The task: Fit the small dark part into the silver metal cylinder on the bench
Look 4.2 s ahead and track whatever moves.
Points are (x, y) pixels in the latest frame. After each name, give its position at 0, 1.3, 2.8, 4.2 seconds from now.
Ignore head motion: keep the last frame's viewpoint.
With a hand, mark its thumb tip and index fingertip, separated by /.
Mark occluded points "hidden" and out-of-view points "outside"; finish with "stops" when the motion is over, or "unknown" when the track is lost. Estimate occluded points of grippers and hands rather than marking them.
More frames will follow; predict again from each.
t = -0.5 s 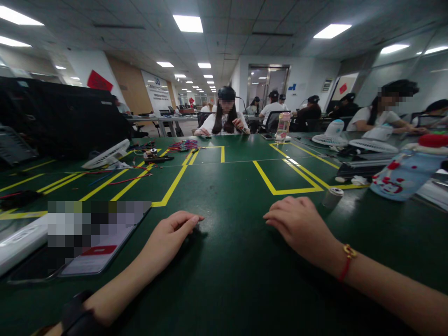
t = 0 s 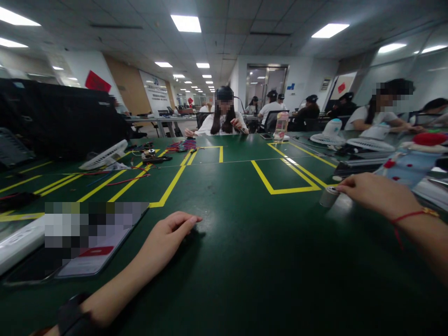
silver metal cylinder: (329, 197) (325, 195) (269, 224) (321, 196)
left hand: (196, 218)/(202, 222) (198, 218)/(202, 223) (240, 233)/(240, 224) (196, 216)/(200, 218)
right hand: (336, 186)/(341, 189) (322, 190)/(325, 187) (268, 229)/(265, 212) (332, 184)/(332, 187)

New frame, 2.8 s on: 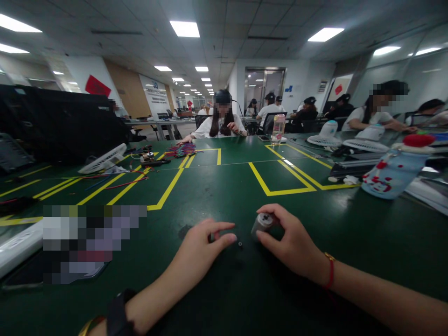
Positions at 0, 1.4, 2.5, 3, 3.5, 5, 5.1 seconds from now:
silver metal cylinder: (262, 225) (316, 197) (316, 197) (251, 225) (242, 237) (315, 197) (315, 197)
left hand: (234, 234)/(236, 225) (192, 218)/(197, 220) (191, 219)/(197, 221) (193, 218)/(198, 221) (240, 230)/(248, 233) (194, 221)/(199, 224) (195, 221)/(200, 225)
right hand: (262, 230)/(259, 214) (326, 185)/(326, 188) (315, 186)/(323, 186) (262, 228)/(253, 210) (245, 253)/(242, 216) (288, 206)/(274, 205) (308, 187)/(302, 186)

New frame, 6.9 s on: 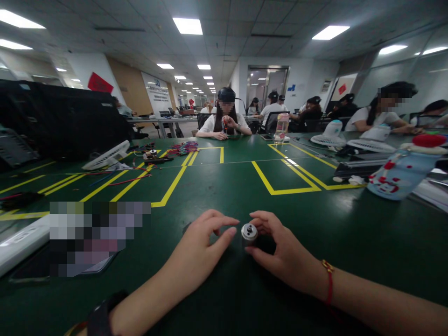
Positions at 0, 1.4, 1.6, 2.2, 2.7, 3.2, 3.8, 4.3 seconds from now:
silver metal cylinder: (249, 234) (318, 195) (318, 195) (318, 195) (318, 195) (317, 196) (310, 192) (245, 238)
small dark part: (249, 230) (245, 245) hidden hidden hidden hidden hidden (246, 234)
left hand: (234, 228)/(241, 223) (199, 215)/(201, 211) (200, 217)/(203, 213) (201, 218)/(203, 215) (201, 219)/(204, 217) (201, 220)/(205, 219) (202, 220)/(205, 219) (213, 221)/(219, 218)
right hand: (254, 250)/(251, 216) (278, 209)/(278, 187) (250, 243)/(248, 243) (322, 183)/(326, 188) (321, 185)/(325, 188) (319, 186)/(318, 186) (306, 189)/(314, 183) (240, 257)/(241, 226)

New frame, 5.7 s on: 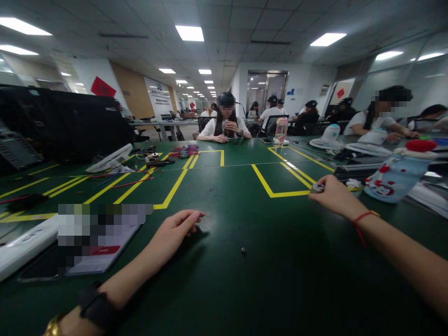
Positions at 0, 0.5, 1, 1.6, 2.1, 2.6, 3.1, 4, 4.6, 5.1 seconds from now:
silver metal cylinder: (317, 189) (320, 198) (320, 198) (320, 198) (320, 198) (295, 200) (246, 239) (272, 219) (318, 201) (318, 201)
small dark part: (244, 250) hidden hidden hidden hidden hidden (247, 234) (244, 248) (244, 248) hidden
left hand: (199, 213)/(205, 216) (206, 219)/(209, 225) (205, 219)/(209, 224) (205, 219)/(208, 225) (206, 220)/(209, 225) (207, 220)/(209, 225) (220, 222)/(226, 221) (236, 234)/(235, 228) (199, 213)/(203, 215) (198, 213)/(202, 215)
right hand: (309, 195)/(316, 186) (244, 247)/(238, 243) (318, 181)/(319, 186) (326, 183)/(328, 188) (324, 188)/(326, 190) (296, 198)/(295, 189) (250, 257)/(247, 217) (271, 225)/(270, 209) (258, 240)/(245, 222) (322, 188)/(323, 192)

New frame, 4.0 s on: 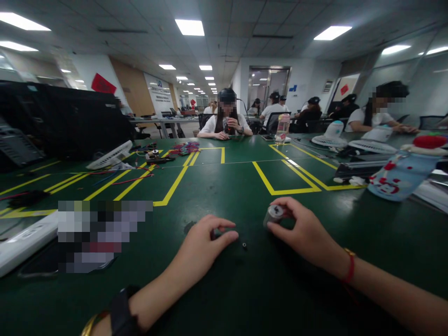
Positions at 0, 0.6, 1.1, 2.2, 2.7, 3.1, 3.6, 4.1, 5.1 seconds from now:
silver metal cylinder: (273, 217) (321, 199) (321, 199) (319, 197) (318, 195) (257, 217) (244, 228) (253, 228) (255, 230)
small dark part: (244, 246) (244, 246) hidden hidden hidden hidden hidden (244, 233) (242, 239)
left hand: (236, 231)/(235, 226) (198, 210)/(203, 212) (197, 210)/(202, 212) (199, 212)/(202, 214) (199, 211)/(202, 214) (205, 212)/(207, 217) (240, 225)/(246, 222) (241, 231)/(244, 232) (240, 242)/(245, 237)
right hand: (272, 223)/(271, 206) (258, 238)/(245, 219) (324, 185)/(325, 189) (324, 194)/(322, 187) (317, 196)/(322, 187) (261, 227)/(260, 208) (244, 246)/(244, 215) (255, 241)/(249, 221) (256, 245)/(249, 223)

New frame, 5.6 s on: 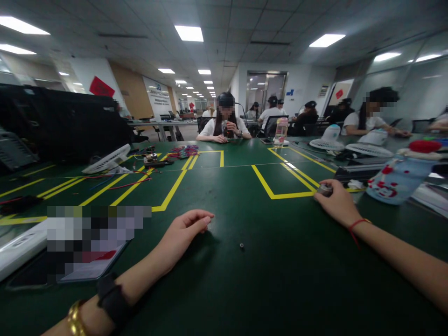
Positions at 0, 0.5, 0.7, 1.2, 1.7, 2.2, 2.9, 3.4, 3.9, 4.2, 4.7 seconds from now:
silver metal cylinder: (324, 191) (337, 192) (337, 192) (337, 192) (337, 192) (337, 192) (339, 192) (292, 192) (247, 236) (248, 236) (254, 236)
small dark part: (242, 245) (242, 245) (242, 245) hidden hidden hidden hidden hidden (248, 231) (247, 236) (247, 244)
left hand: (210, 218)/(213, 217) (210, 217)/(213, 218) (211, 218)/(215, 219) (211, 219)/(214, 219) (209, 219)/(213, 219) (209, 219)/(213, 219) (210, 218)/(213, 219) (212, 218)/(215, 219) (225, 225)/(230, 221) (247, 230)/(249, 227) (244, 247)/(248, 241)
right hand: (315, 193)/(320, 183) (322, 187)/(338, 174) (271, 220)/(263, 205) (320, 178)/(321, 180) (341, 178)/(344, 181) (344, 181)/(347, 183) (346, 180)/(345, 184) (297, 189)/(300, 182) (248, 250)/(245, 224) (245, 256)/(245, 218) (258, 254)/(250, 226)

